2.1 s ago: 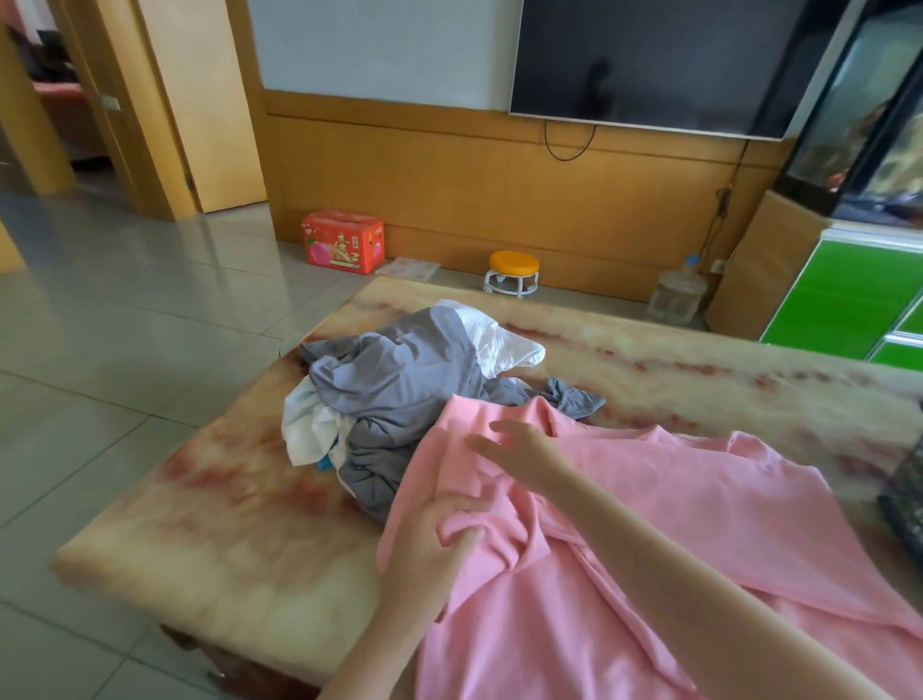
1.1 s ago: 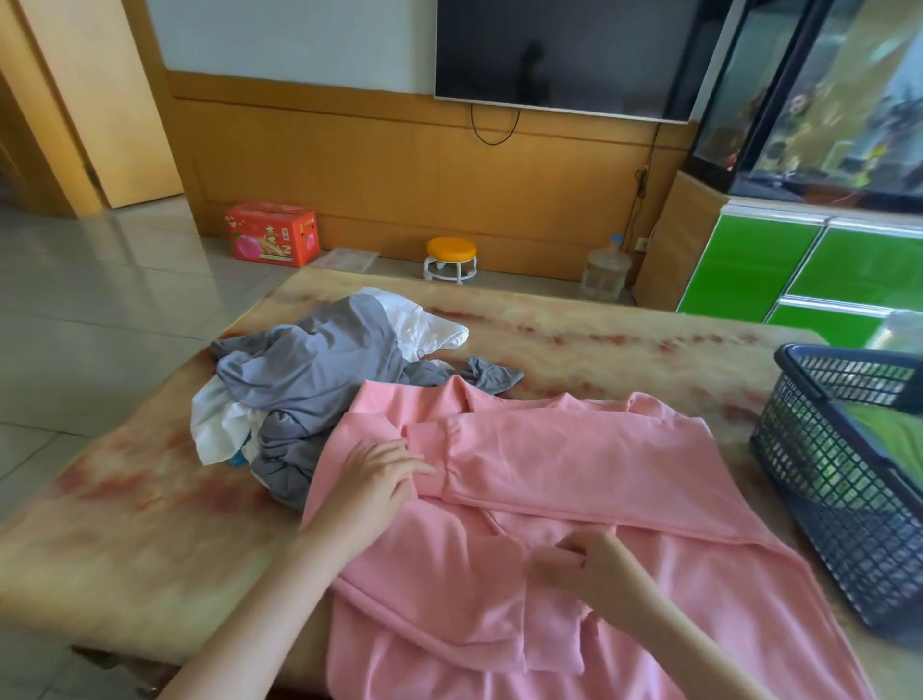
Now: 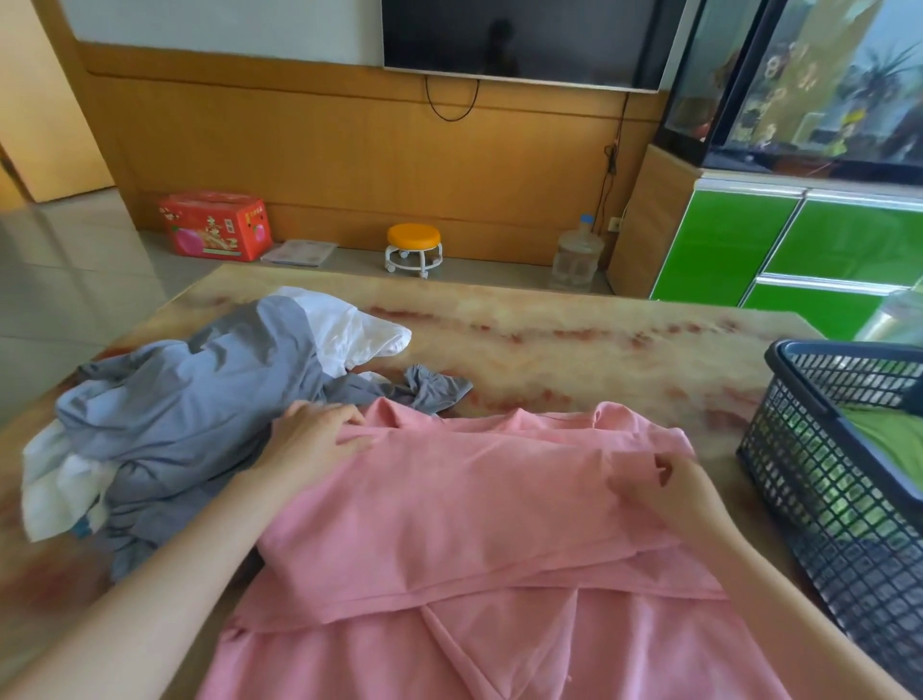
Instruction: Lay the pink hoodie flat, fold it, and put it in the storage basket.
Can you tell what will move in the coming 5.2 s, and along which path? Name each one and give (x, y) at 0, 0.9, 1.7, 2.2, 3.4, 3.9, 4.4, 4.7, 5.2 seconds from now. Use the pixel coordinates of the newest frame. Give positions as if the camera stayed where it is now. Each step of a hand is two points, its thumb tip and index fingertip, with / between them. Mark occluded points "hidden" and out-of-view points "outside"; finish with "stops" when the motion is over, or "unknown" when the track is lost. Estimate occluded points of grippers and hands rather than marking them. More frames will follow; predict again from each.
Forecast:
pink hoodie: (483, 570) (492, 567) (484, 551) (502, 572) stops
left hand: (376, 435)/(362, 424) (331, 617)/(308, 514) (252, 637)/(276, 605) (348, 570)/(359, 515) (427, 495)/(408, 435) (429, 546)/(416, 462) (396, 536)/(366, 504) (378, 570)/(346, 493) (261, 586)/(222, 589)
right hand: (617, 472)/(636, 477) (459, 445)/(469, 421) (305, 409)/(312, 411) (357, 514)/(373, 437) (656, 505)/(656, 475) (580, 550)/(605, 467) (565, 546)/(605, 464) (558, 555)/(596, 481) (355, 482)/(399, 436)

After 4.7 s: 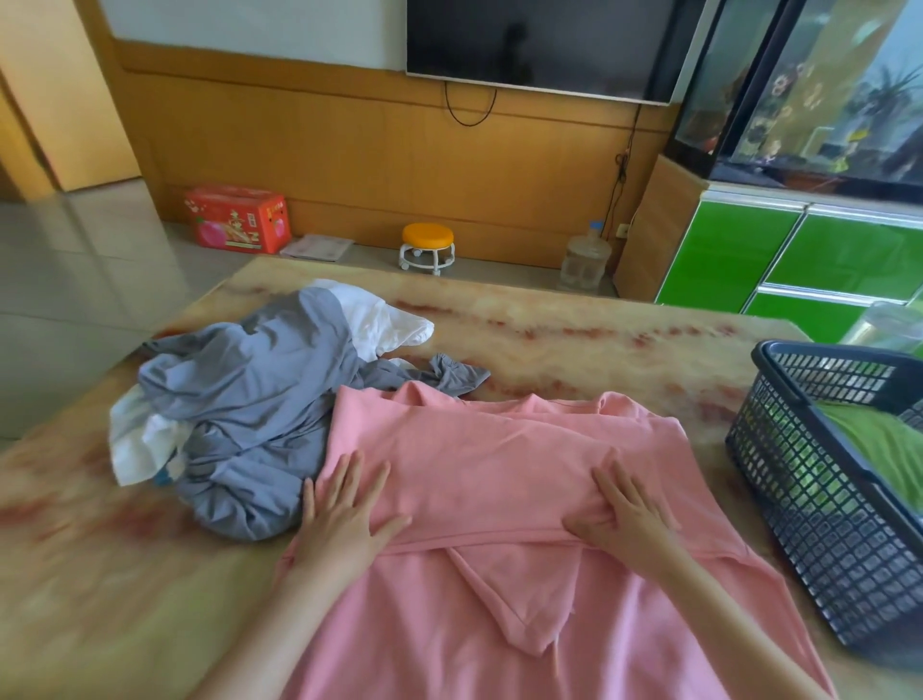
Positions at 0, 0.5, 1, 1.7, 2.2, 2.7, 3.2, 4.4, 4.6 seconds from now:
pink hoodie: (519, 541) (519, 541) (527, 539) (578, 540) (584, 534) (585, 532) (590, 533) (629, 637) (637, 644)
left hand: (416, 517)/(382, 459) (316, 527)/(282, 530) (324, 517)/(310, 543) (519, 519)/(522, 503) (583, 544)/(588, 529) (584, 625)/(566, 514) (596, 630)/(553, 495) outside outside
right hand: (564, 517)/(599, 458) (398, 443)/(432, 409) (322, 423)/(365, 394) (540, 400)/(530, 367) (562, 428)/(573, 388) (544, 456)/(546, 405) (471, 452)/(477, 400) outside/(602, 683) outside/(655, 681)

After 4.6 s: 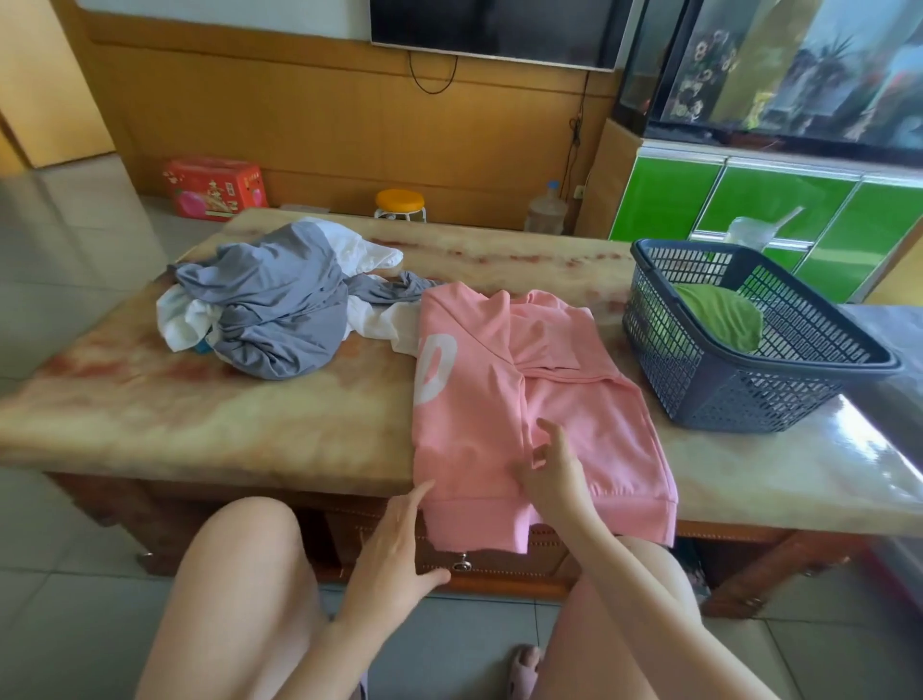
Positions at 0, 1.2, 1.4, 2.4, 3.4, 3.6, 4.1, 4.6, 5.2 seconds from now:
pink hoodie: (531, 404) (530, 403) (530, 403) (526, 385) (498, 381) (489, 366) (482, 372) stops
left hand: (454, 567)/(434, 479) (437, 506)/(446, 470) (457, 491)/(464, 471) (602, 331)/(586, 339) (508, 294)/(504, 293) (469, 312)/(469, 313) (477, 316)/(466, 277) (478, 324)/(480, 306) (455, 308)/(471, 293)
right hand: (521, 462)/(539, 417) (491, 481)/(508, 425) (492, 484)/(504, 434) (635, 422)/(633, 421) (526, 387)/(514, 341) (490, 396)/(476, 370) (481, 408)/(463, 395) (462, 411)/(462, 411) (465, 421)/(447, 401)

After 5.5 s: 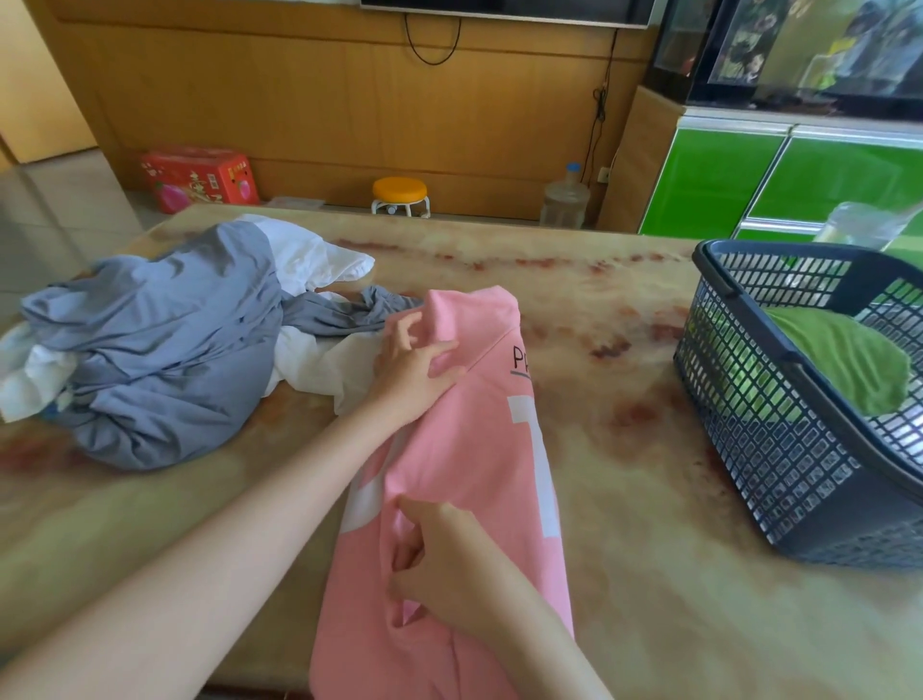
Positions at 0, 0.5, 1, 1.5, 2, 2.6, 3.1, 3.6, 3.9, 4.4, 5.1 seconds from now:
pink hoodie: (459, 455) (451, 495) (431, 560) (426, 556) (431, 574) (427, 561) (431, 565) (421, 574) (421, 558) (429, 528) (447, 475)
left hand: (462, 374)/(460, 344) (414, 559)/(441, 532) outside outside outside outside outside outside/(344, 697) outside (344, 658)/(358, 647) (360, 528)/(334, 585)
right hand: (418, 589)/(389, 542) (475, 561)/(479, 527) outside outside outside outside outside outside outside outside/(523, 692) (533, 536)/(537, 544)

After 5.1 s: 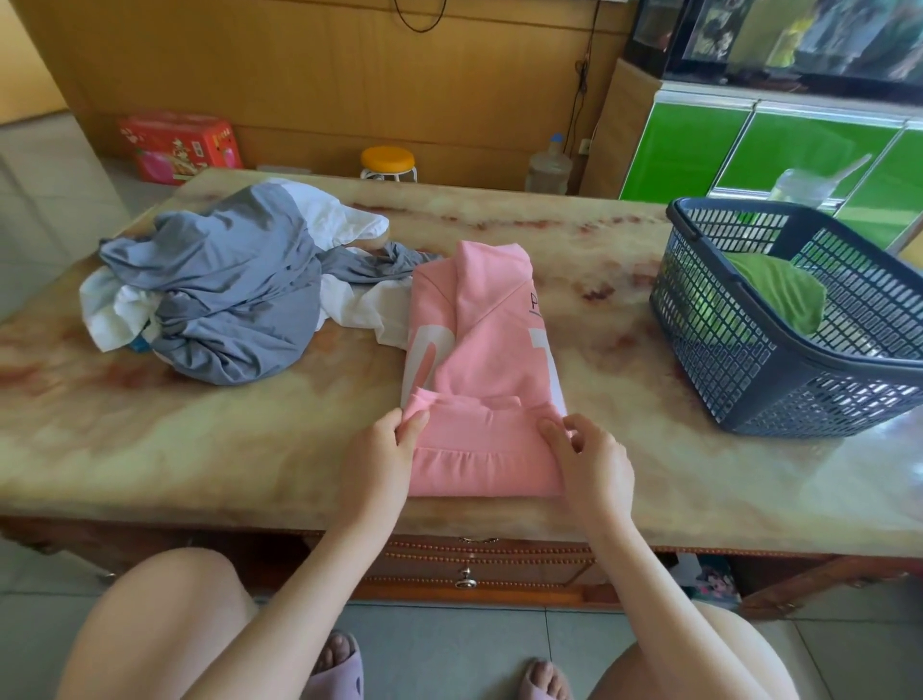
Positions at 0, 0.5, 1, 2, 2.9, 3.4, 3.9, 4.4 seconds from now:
pink hoodie: (480, 378) (480, 378) (481, 370) (480, 415) (482, 416) (493, 350) (484, 347) (479, 350)
left hand: (421, 411)/(408, 447) (433, 494)/(437, 436) (434, 464)/(431, 415) (421, 430)/(394, 410) (425, 530)/(433, 421) (448, 295)/(414, 301) (436, 285)/(405, 301) (420, 303)/(386, 301)
right hand: (549, 414)/(550, 426) (530, 485)/(526, 427) (537, 484)/(538, 423) (545, 411)/(568, 411) (540, 524)/(545, 423) (553, 310)/(552, 345) (531, 304)/(532, 307) (525, 318)/(526, 328)

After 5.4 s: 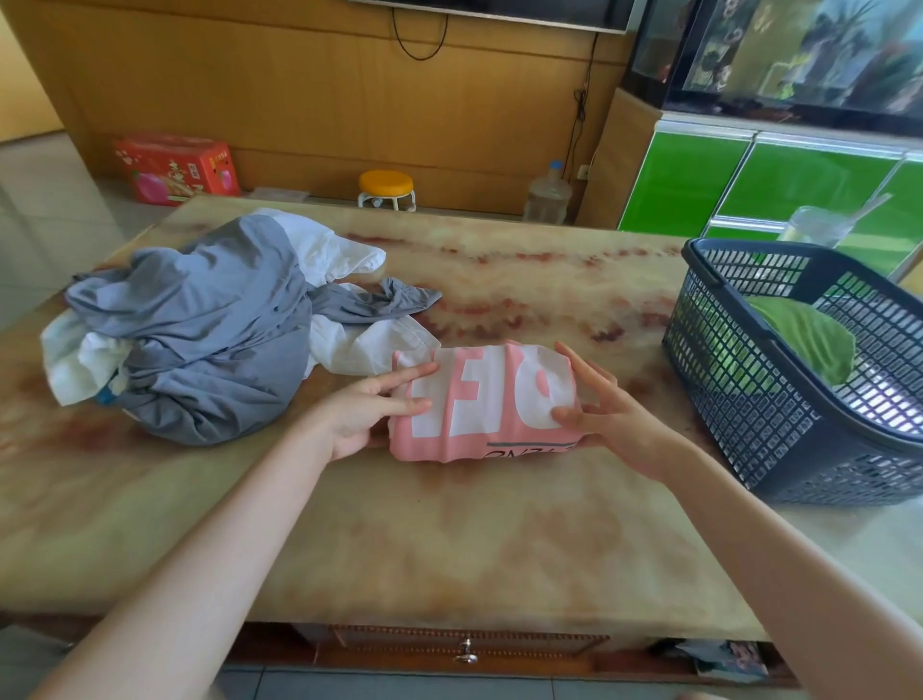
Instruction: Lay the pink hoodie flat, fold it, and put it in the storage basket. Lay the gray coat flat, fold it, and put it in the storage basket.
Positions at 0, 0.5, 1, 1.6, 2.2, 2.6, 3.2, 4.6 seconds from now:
pink hoodie: (485, 403) (486, 404) (485, 402) (522, 403) (778, 270) outside (884, 399) (849, 420)
left hand: (436, 409)/(445, 367) (432, 412)/(443, 366) (434, 405)/(444, 363) (470, 405)/(472, 349) (725, 268)/(714, 191) unknown
right hand: (548, 418)/(555, 347) (557, 380)/(543, 362) (550, 412)/(530, 370) (597, 416)/(585, 333) (917, 287)/(855, 181) outside outside/(866, 364) (874, 441)/(833, 375)

